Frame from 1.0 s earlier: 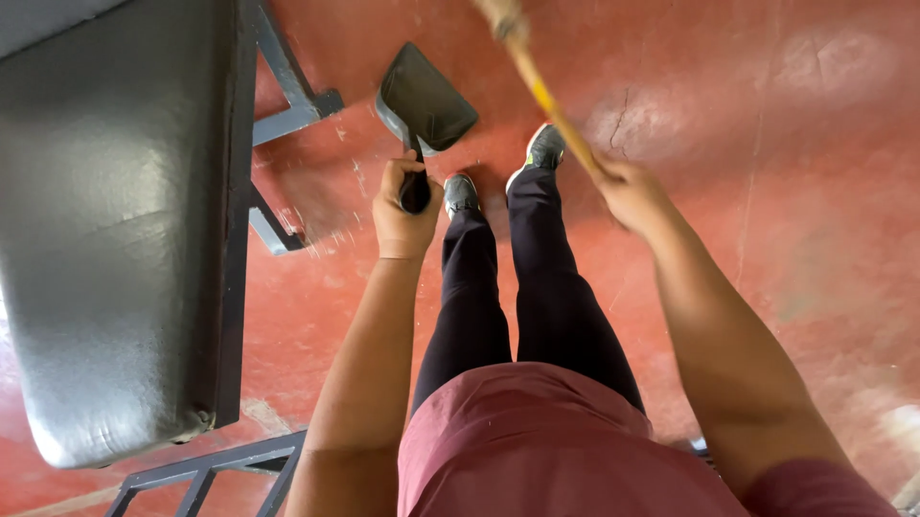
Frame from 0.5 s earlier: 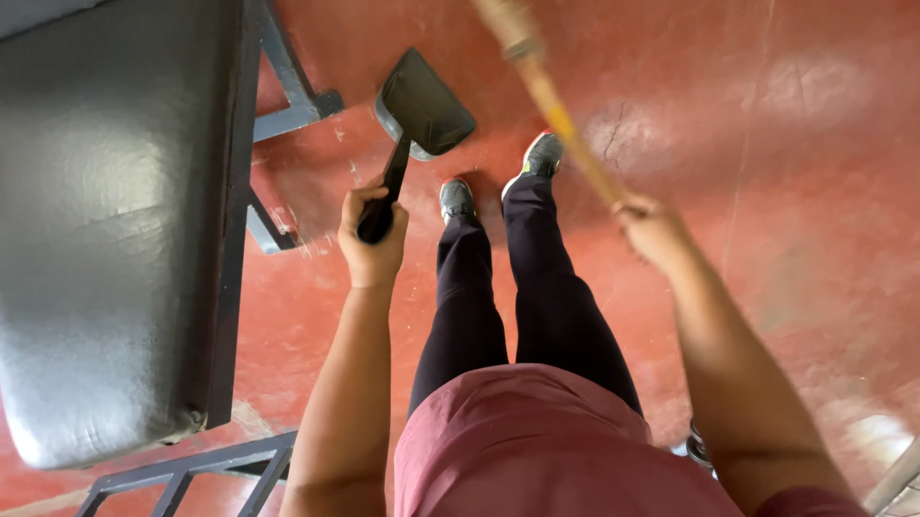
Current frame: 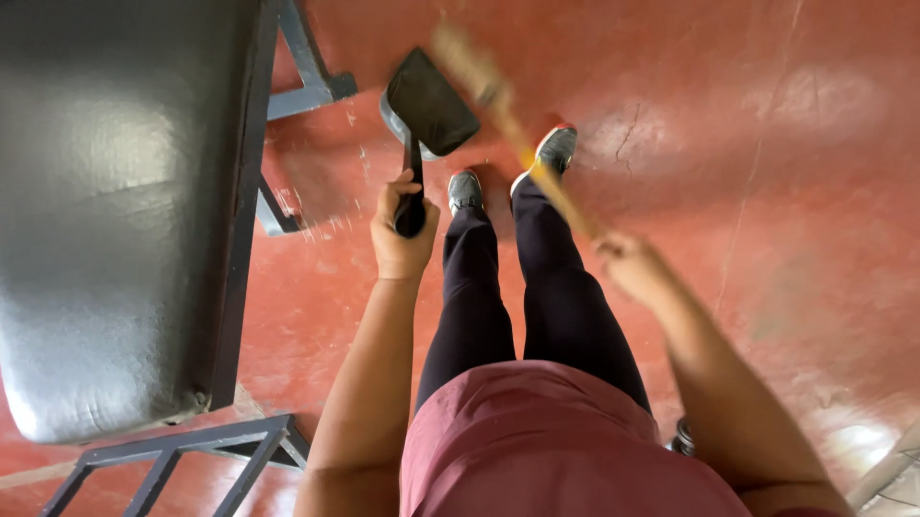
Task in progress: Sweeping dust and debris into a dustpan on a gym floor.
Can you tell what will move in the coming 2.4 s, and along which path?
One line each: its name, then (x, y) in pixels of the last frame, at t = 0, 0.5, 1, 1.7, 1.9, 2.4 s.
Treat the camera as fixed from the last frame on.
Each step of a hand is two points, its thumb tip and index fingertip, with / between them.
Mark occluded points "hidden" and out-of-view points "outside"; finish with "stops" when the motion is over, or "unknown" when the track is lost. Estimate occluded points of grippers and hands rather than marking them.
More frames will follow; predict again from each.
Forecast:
black long-handled dustpan: (425, 121) (408, 132) (386, 148) (390, 131) stops
broom with yellow handle: (515, 132) (499, 133) (469, 172) (579, 21) outside outside
left hand: (425, 203)/(415, 191) (388, 217)/(378, 203) (381, 230)/(372, 222) (373, 231)/(362, 225) (380, 233)/(364, 232) (396, 227)/(378, 226)
right hand: (604, 254)/(596, 246) (599, 240)/(594, 234) (549, 245)/(540, 229) (637, 117)/(633, 109) (675, 24)/(664, 24) outside

